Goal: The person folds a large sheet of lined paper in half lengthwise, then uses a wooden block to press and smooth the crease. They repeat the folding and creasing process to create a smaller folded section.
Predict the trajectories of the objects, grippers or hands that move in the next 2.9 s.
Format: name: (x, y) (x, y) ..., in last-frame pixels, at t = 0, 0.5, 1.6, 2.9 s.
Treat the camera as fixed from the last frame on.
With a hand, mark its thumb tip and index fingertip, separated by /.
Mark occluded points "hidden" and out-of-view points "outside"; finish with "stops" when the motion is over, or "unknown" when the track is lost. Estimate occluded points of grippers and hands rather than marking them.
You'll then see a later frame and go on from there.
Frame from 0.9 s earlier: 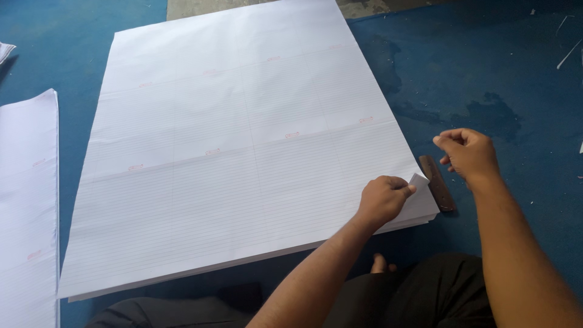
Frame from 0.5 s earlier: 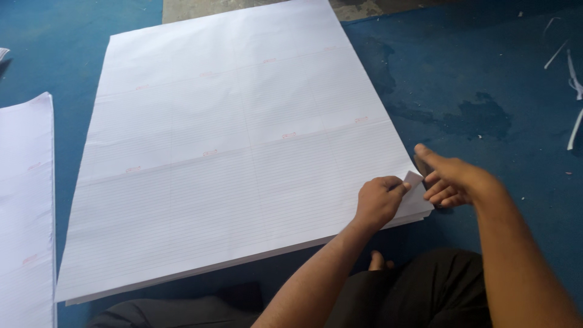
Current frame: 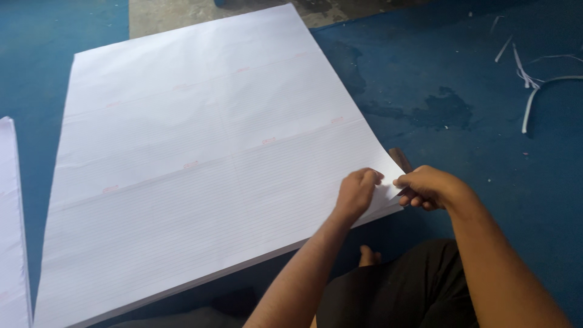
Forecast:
bunch of large lined paper sheets: (217, 155) (217, 154) (219, 147) (208, 141)
left hand: (371, 173)/(381, 178) (372, 160)/(374, 168) (346, 141)/(360, 148) (277, 101)/(297, 105)
right hand: (395, 179)/(400, 195) (401, 184)/(406, 197) (371, 191)/(387, 192) (381, 216)/(403, 216)

